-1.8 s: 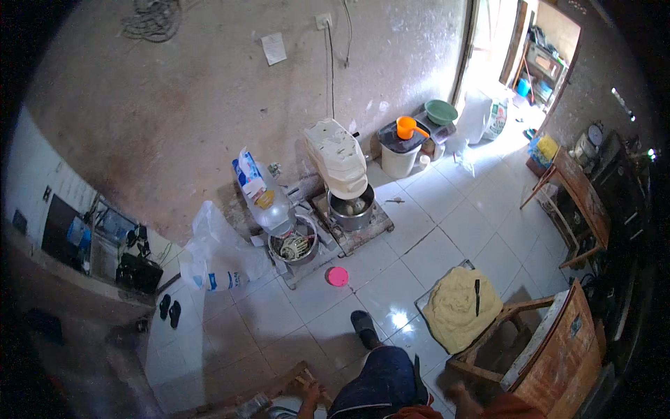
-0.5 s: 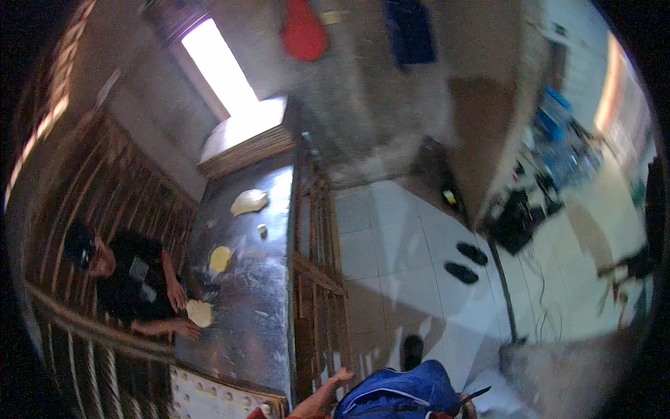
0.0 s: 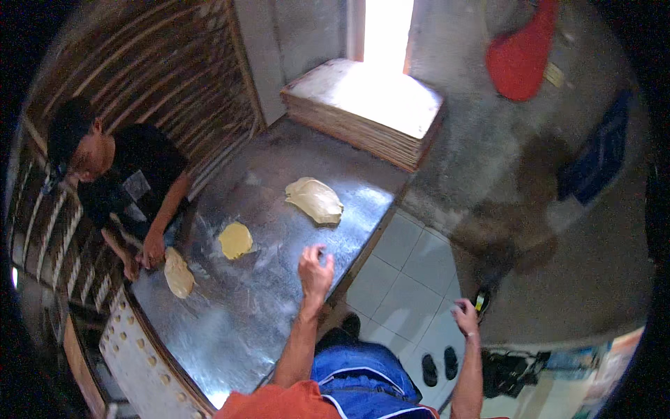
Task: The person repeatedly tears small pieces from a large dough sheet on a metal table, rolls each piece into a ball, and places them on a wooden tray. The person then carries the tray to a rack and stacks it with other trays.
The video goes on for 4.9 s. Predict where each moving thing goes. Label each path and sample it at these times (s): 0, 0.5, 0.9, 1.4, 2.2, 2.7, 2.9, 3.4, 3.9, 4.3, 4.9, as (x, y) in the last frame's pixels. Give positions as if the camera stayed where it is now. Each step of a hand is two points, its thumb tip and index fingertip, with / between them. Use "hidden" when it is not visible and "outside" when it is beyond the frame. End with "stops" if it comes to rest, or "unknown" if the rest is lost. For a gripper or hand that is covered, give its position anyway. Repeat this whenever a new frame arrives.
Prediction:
small dough ball: (321, 258) (374, 154) (410, 123) stops
small dough ball: hidden hidden hidden hidden hidden hidden (326, 260) (324, 266) (323, 273) (321, 278) (414, 110)
small dough ball: hidden hidden hidden hidden (322, 255) (363, 222) (376, 211) (375, 204) (374, 197) (393, 159) (419, 102)
left hand: (330, 257)/(322, 247) (376, 169)/(375, 140) (398, 168)/(379, 141) (363, 232)/(360, 233) (370, 233)/(369, 241) (301, 255)/(293, 254) (324, 256)/(315, 255) (312, 250)/(305, 252) (306, 271)/(299, 273) (326, 277)/(324, 269) (419, 123)/(404, 89)
right hand: (454, 309)/(456, 302) (384, 237)/(374, 231) (409, 205)/(400, 206) (339, 228)/(342, 242) (320, 248)/(319, 253) (348, 203)/(344, 189) (370, 216)/(367, 211) (352, 208)/(352, 200) (361, 199)/(360, 196) (370, 197)/(368, 194) (419, 102)/(426, 88)

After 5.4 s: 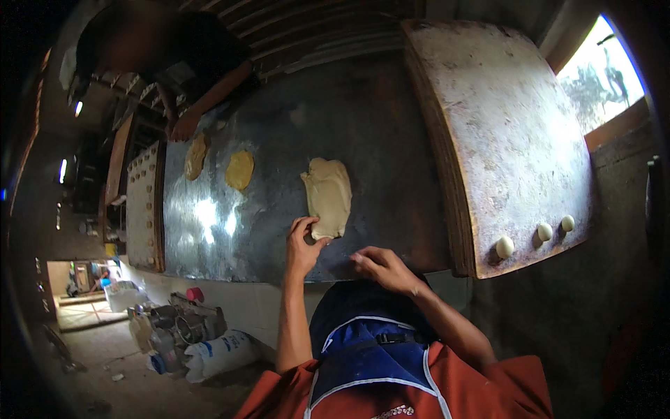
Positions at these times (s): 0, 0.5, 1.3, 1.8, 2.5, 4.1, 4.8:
small dough ball: hidden hidden hidden (294, 242) hidden (588, 223) (588, 223)
small dough ball: hidden hidden hidden (413, 246) (410, 235) (601, 219) (601, 219)
left hand: (327, 235)/(317, 219) (336, 234)/(347, 241) (301, 259)/(304, 258) (295, 237)/(287, 235) (282, 221)/(273, 219) (434, 252)/(424, 223) (333, 237)/(347, 249)
right hand: (357, 257)/(355, 256) (338, 250)/(347, 255) (334, 244)/(340, 240) (389, 240)/(398, 227) (392, 222)/(401, 214) (548, 286)/(590, 269) (343, 249)/(350, 252)

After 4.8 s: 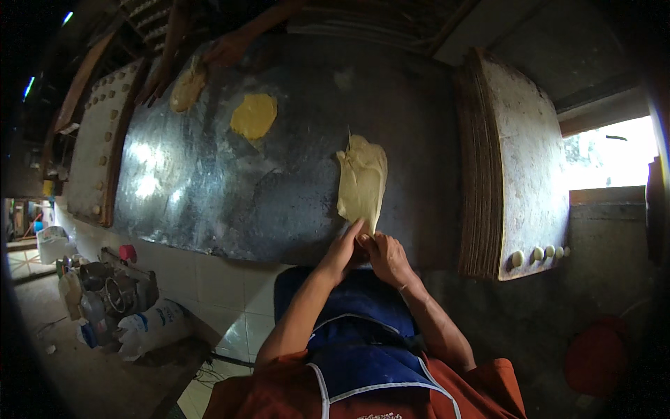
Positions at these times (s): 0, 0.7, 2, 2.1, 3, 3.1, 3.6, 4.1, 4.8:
small dough ball: hidden hidden (298, 229) (311, 226) (506, 174) (550, 178) (522, 182) stops
small dough ball: hidden hidden (403, 246) (408, 245) (466, 232) (553, 266) (519, 219) stops
left hand: (357, 223)/(369, 237) (388, 289)/(383, 287) (307, 219)/(297, 215) (291, 204)/(279, 199) (485, 181)/(526, 171) (530, 181)/(565, 165) (339, 211)/(335, 177) (343, 251)/(337, 237) (351, 248)/(349, 248)
right hand: (365, 237)/(367, 241) (309, 222)/(300, 214) (395, 228)/(404, 221) (407, 219)/(413, 213) (483, 247)/(500, 230) (561, 256)/(589, 244) (506, 288)/(557, 264) (346, 220)/(332, 231) (318, 232)/(316, 204)

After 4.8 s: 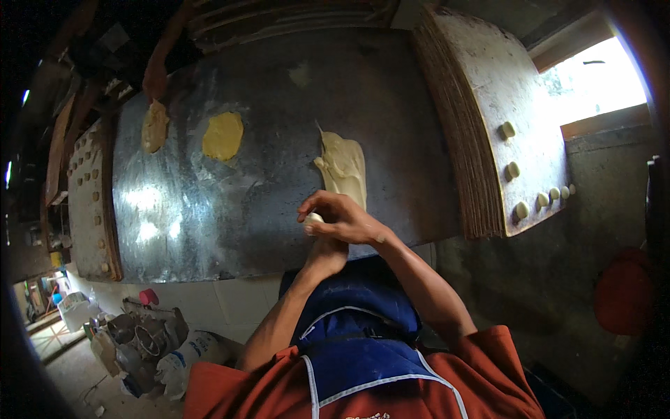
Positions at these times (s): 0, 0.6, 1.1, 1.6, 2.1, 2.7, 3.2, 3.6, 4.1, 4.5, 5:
small dough ball: hidden hidden hidden hidden (278, 229) (532, 133) (531, 140) stops
small dough ball: (313, 221) hidden hidden hidden (408, 219) (584, 174) (536, 170) stops
small dough ball: hidden hidden hidden hidden hidden hidden hidden hidden hidden (313, 225) (406, 233)
left hand: (351, 240)/(349, 241) (295, 200)/(279, 192) (313, 207)/(304, 204) (287, 201)/(276, 199) (283, 231)/(283, 221) (528, 132)/(553, 120) (341, 217)/(326, 205) (361, 233)/(351, 223) (353, 211)/(356, 225) (353, 253)/(351, 255) (280, 234)/(273, 225)
right hand: (311, 234)/(302, 208) (394, 188)/(411, 167) (387, 205)/(394, 195) (405, 192)/(408, 187) (401, 214)/(406, 213) (569, 176)/(609, 176) (479, 234)/(493, 210) (360, 219)/(353, 238) (371, 280)/(368, 273) (313, 230)/(306, 222) (401, 223)/(407, 214)

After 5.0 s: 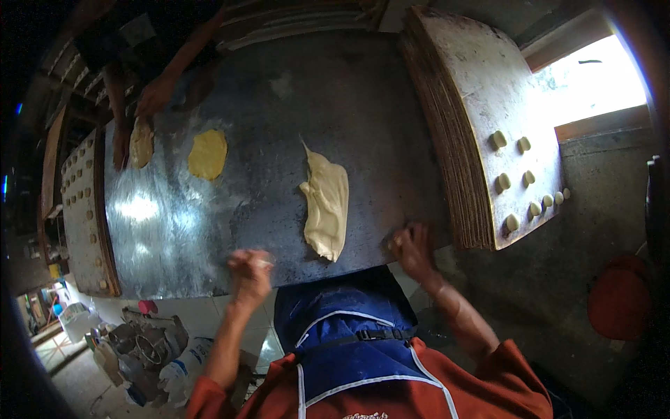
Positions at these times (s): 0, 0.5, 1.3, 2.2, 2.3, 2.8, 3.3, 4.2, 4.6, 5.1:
small dough ball: (262, 264) (260, 213) hidden (572, 143) (554, 140) (543, 151) stops
small dough ball: (396, 242) (392, 201) hidden (558, 197) (586, 189) (544, 179) stops
small dough ball: hidden hidden hidden hidden hidden hidden hidden (277, 242) (393, 246) (393, 240)
left hand: (267, 250)/(259, 242) (261, 204)/(252, 204) (276, 223)/(266, 223) (564, 150)/(591, 132) (552, 148)/(572, 130) (325, 210)/(313, 184) (326, 264)/(322, 254) (338, 285)/(332, 287) (270, 254)/(263, 246) (274, 203)/(261, 201)
right hand: (389, 234)/(395, 225) (386, 193)/(394, 183) (381, 207)/(383, 199) (563, 204)/(590, 196) (572, 189)/(607, 187) (549, 229)/(577, 206) (323, 238)/(314, 252) (273, 247)/(268, 237) (385, 235)/(393, 224) (382, 202)/(391, 197)

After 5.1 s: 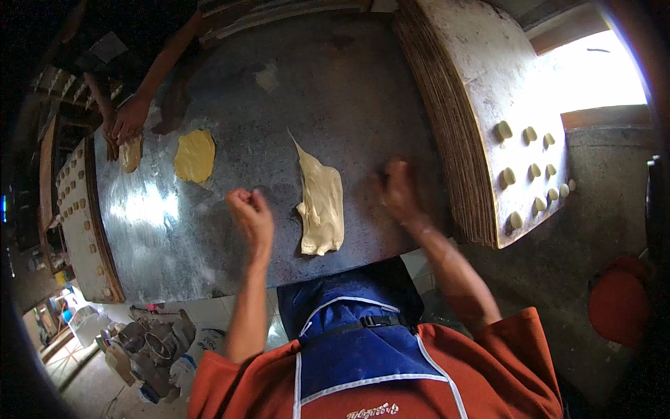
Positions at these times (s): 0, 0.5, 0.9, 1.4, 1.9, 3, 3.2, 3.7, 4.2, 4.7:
small dough ball: hidden hidden hidden (320, 173) (559, 137) stops
small dough ball: (392, 234) (392, 229) (412, 211) (495, 188) (569, 164) (560, 162) stops
small dough ball: hidden hidden hidden hidden hidden hidden hidden (292, 250) (382, 215) hidden
left hand: (268, 203)/(254, 203) (281, 231)/(270, 232) (251, 238)/(249, 236) (328, 196)/(350, 177) (553, 137)/(570, 116) (322, 267)/(337, 268) (337, 226)/(344, 238) (345, 279)/(341, 280) (247, 232)/(235, 228) (267, 215)/(256, 217)
right hand: (380, 195)/(388, 190) (381, 214)/(388, 202) (384, 209)/(387, 211) (386, 232)/(382, 215) (573, 165)/(606, 174) (330, 254)/(336, 258) (347, 282)/(352, 280) (286, 254)/(288, 251) (380, 208)/(389, 194) (359, 208)/(363, 200)

